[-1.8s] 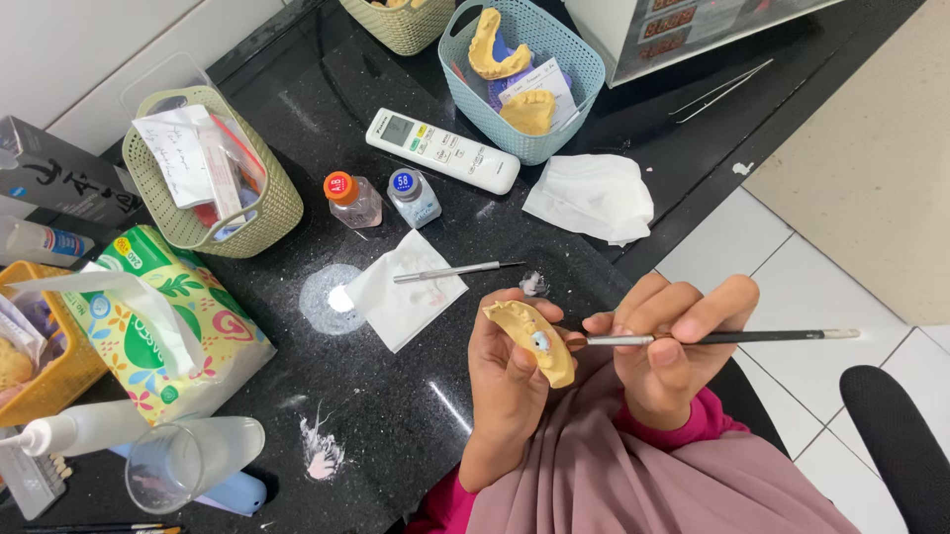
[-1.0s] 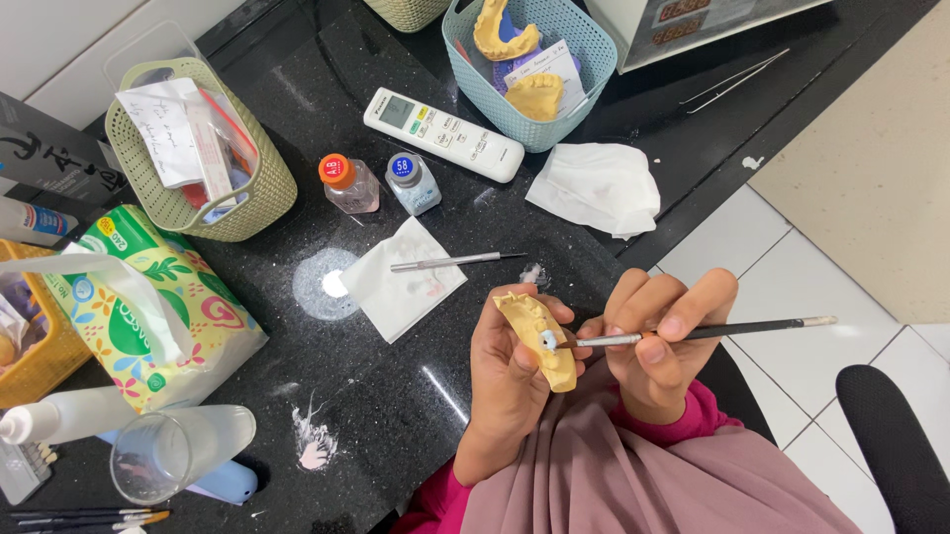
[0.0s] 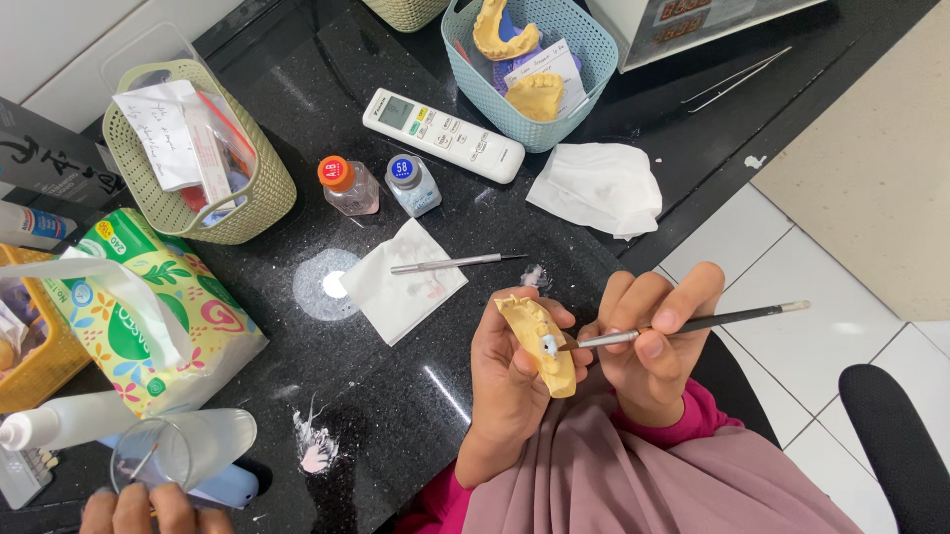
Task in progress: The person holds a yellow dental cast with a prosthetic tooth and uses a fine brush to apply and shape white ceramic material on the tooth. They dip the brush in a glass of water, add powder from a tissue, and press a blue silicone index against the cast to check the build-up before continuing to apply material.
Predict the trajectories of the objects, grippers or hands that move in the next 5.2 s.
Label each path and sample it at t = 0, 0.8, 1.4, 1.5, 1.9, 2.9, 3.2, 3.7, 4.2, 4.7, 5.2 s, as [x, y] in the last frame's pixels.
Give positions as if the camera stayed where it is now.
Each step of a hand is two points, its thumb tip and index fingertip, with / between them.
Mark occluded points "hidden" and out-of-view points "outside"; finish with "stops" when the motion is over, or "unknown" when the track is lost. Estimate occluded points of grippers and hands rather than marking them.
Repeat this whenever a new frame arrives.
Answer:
fine black-handled brush: [684, 326] [682, 321] [689, 324] [695, 334] [695, 338] [695, 338] [695, 339] [691, 336] [731, 364] [728, 412] [722, 414]
left hand: [521, 356]/[533, 293] [525, 354]/[529, 298] [522, 354]/[531, 295] [522, 355]/[533, 293] [520, 354]/[533, 293] [521, 356]/[535, 294] [522, 357]/[536, 295] [524, 358]/[536, 296] [536, 370]/[492, 323] [552, 360]/[498, 340] [555, 362]/[500, 346]
right hand: [645, 337]/[667, 312] [646, 329]/[664, 307] [654, 327]/[674, 309] [650, 338]/[677, 315] [647, 346]/[674, 319] [651, 343]/[676, 319] [650, 343]/[675, 320] [650, 345]/[674, 318] [676, 361]/[707, 340] [636, 376]/[694, 367] [635, 373]/[690, 371]

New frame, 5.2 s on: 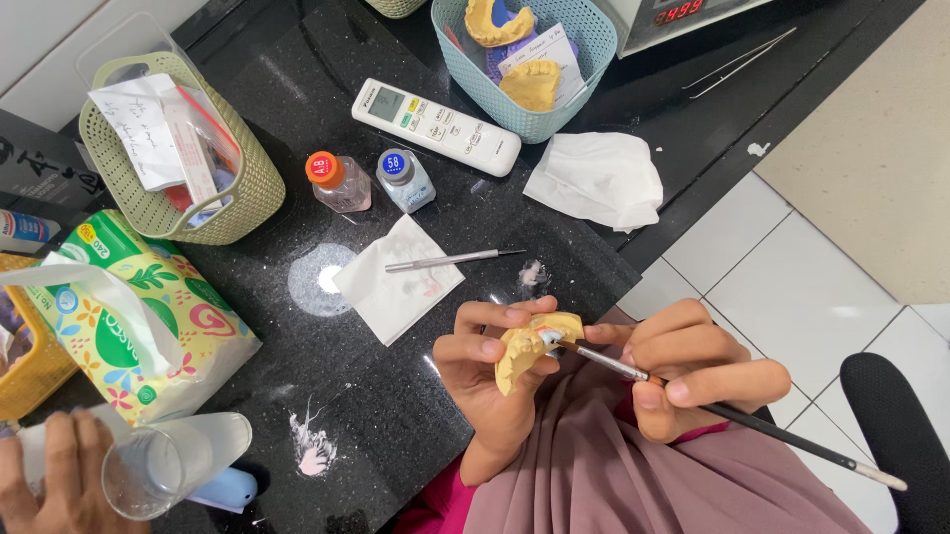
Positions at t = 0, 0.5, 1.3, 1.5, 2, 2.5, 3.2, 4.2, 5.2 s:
yellow dental cast with white prosthetic tooth: [530, 343] [530, 344] [529, 344] [529, 343] [530, 346] [528, 346] [526, 336] [528, 340] [419, 357]
fine black-handled brush: [727, 411] [725, 411] [717, 410] [715, 410] [716, 410] [721, 407] [741, 379] [725, 404] [638, 236]
left hand: [556, 359]/[500, 344] [554, 360]/[497, 345] [556, 360]/[498, 346] [555, 359]/[497, 345] [556, 360]/[499, 348] [556, 361]/[497, 347] [524, 358]/[505, 301] [535, 365]/[498, 327] [437, 371]/[377, 363]
right hand: [638, 370]/[694, 368] [646, 371]/[699, 368] [636, 370]/[692, 367] [634, 372]/[690, 370] [635, 377]/[692, 375] [635, 369]/[692, 362] [675, 359]/[717, 345] [649, 372]/[702, 363] [570, 242]/[576, 230]

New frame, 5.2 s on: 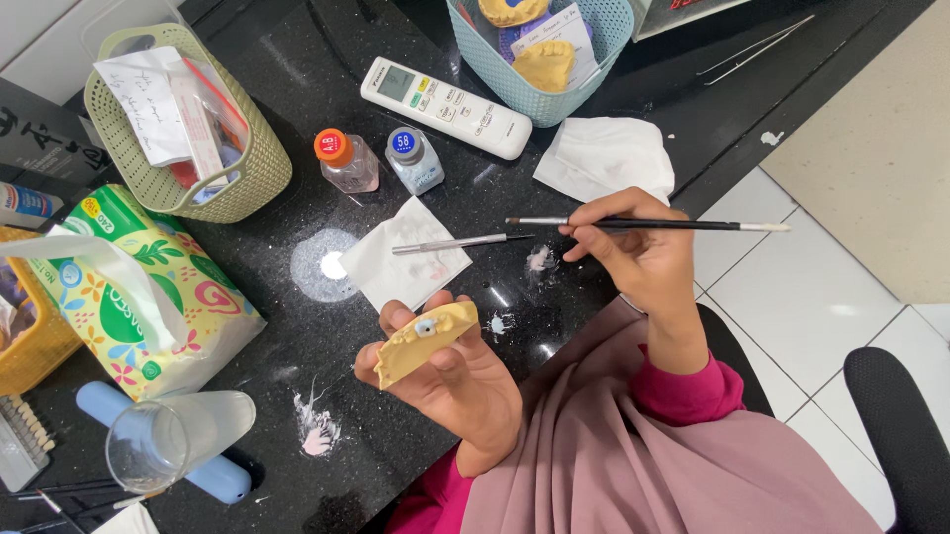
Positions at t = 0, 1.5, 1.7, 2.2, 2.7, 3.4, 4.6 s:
yellow dental cast with white prosthetic tooth: [425, 340] [427, 340] [435, 332] [529, 329] stops
fine black-handled brush: [647, 224] [604, 280] [631, 265] [659, 377] [643, 380] [646, 382] [649, 391]
left hand: [443, 354]/[382, 344] [444, 356]/[382, 339] [451, 351]/[388, 333] [560, 347]/[491, 330] [566, 346]/[494, 339] stops
right hand: [578, 229]/[584, 217] [543, 306]/[557, 293] [567, 276]/[585, 263] [630, 366]/[657, 356] [605, 363]/[632, 358] [604, 356]/[631, 358] [603, 366]/[630, 365]

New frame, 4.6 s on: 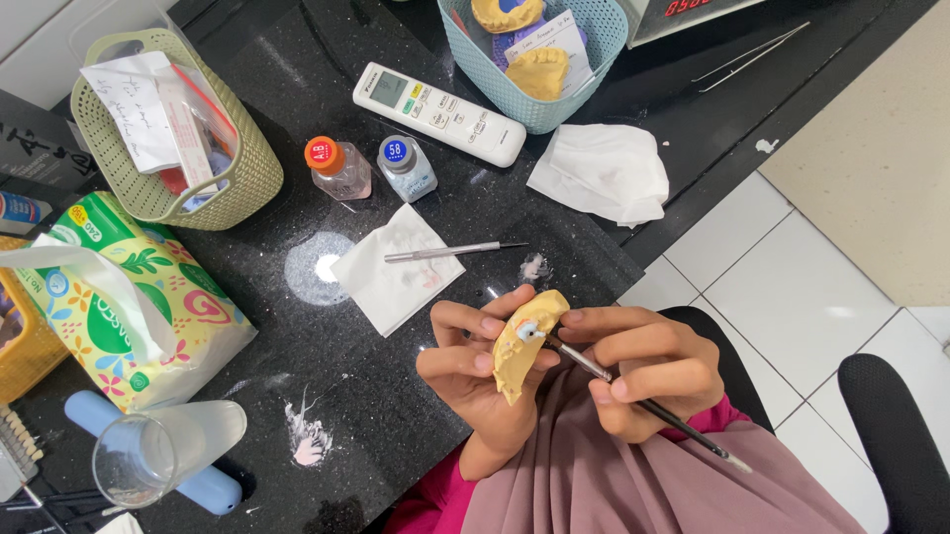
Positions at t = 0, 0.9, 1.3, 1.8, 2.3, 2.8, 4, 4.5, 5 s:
fine black-handled brush: [643, 400] [641, 399] [645, 399] [640, 398] [736, 382] [743, 400] [735, 424] stops
right hand: [597, 375]/[624, 374] [592, 374]/[626, 368] [600, 377]/[627, 372] [592, 375]/[630, 369] [693, 397]/[682, 353] [687, 408]/[674, 340] [681, 426]/[653, 356] [671, 406]/[653, 348] [670, 409]/[648, 349]

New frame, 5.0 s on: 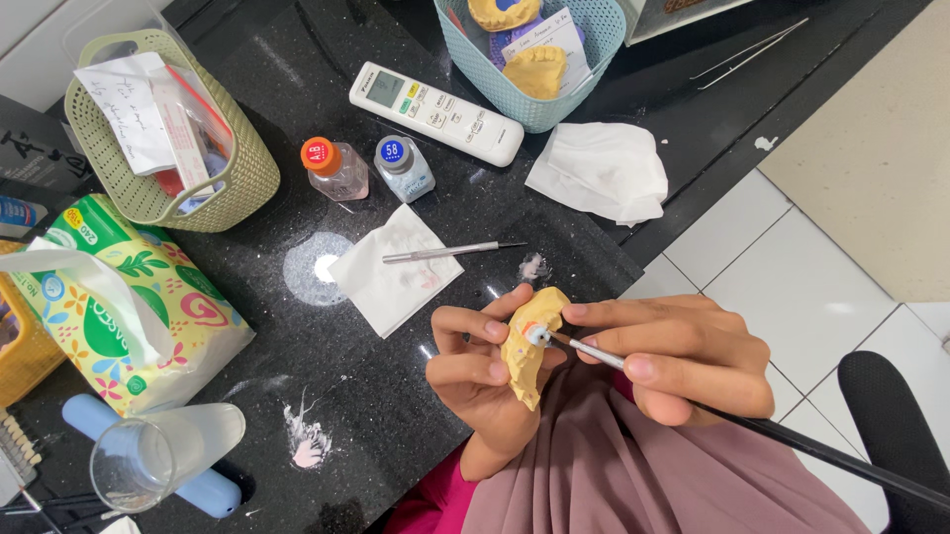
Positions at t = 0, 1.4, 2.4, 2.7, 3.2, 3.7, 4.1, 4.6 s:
yellow dental cast with white prosthetic tooth: [528, 341] [525, 340] [521, 339] [521, 340] [471, 351] [443, 355] stops
fine black-handled brush: [735, 418] [742, 416] [738, 427] [738, 429] [753, 337] [605, 305] [590, 306] [589, 304]
left hand: [564, 355]/[496, 359] [561, 351]/[492, 354] [558, 353]/[485, 347] [557, 352]/[482, 347] [508, 361]/[434, 356] [477, 371]/[404, 360] stops
right hand: [670, 410]/[647, 349] [676, 413]/[659, 351] [671, 415]/[643, 354] [663, 417]/[625, 354] [687, 336]/[672, 300] [529, 320]/[531, 316] [518, 323]/[521, 318] [513, 327]/[515, 320]

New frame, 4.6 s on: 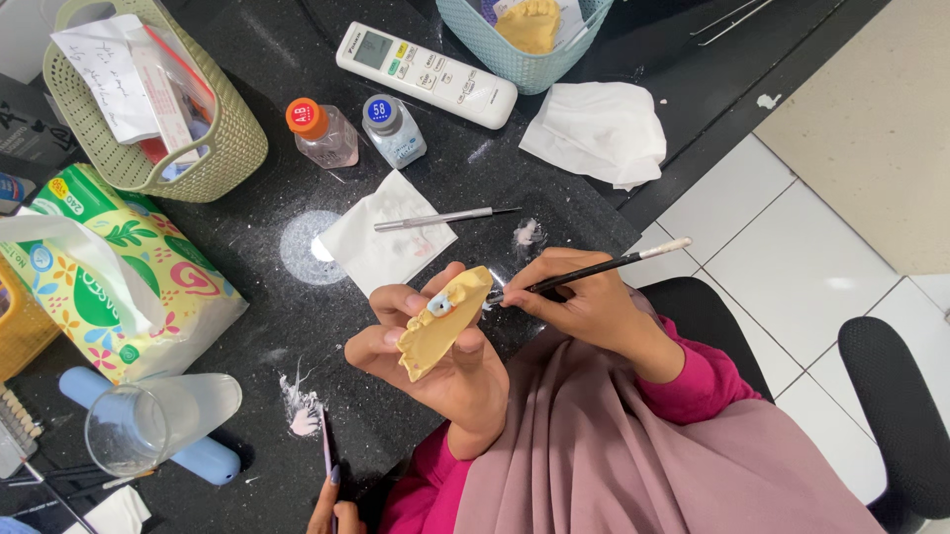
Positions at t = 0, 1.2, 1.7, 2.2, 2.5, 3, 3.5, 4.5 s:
yellow dental cast with white prosthetic tooth: [442, 320] [533, 307] [536, 309] [533, 309] [533, 307] [533, 313] stops
fine black-handled brush: [586, 273] [643, 356] [638, 357] [638, 362] [642, 364] [644, 366] [657, 371] [658, 373]
left hand: [473, 338]/[398, 326] [568, 341]/[494, 312] [567, 349]/[498, 318] [565, 349]/[496, 318] [565, 344]/[496, 318] [561, 349]/[495, 328] [557, 350]/[495, 330] [556, 351]/[497, 336]
right hand: [509, 297]/[512, 290] [580, 333]/[624, 323] [560, 325]/[611, 319] [563, 329]/[606, 326] [573, 331]/[615, 325] [573, 334]/[611, 329] [600, 347]/[640, 333] [594, 347]/[637, 336]

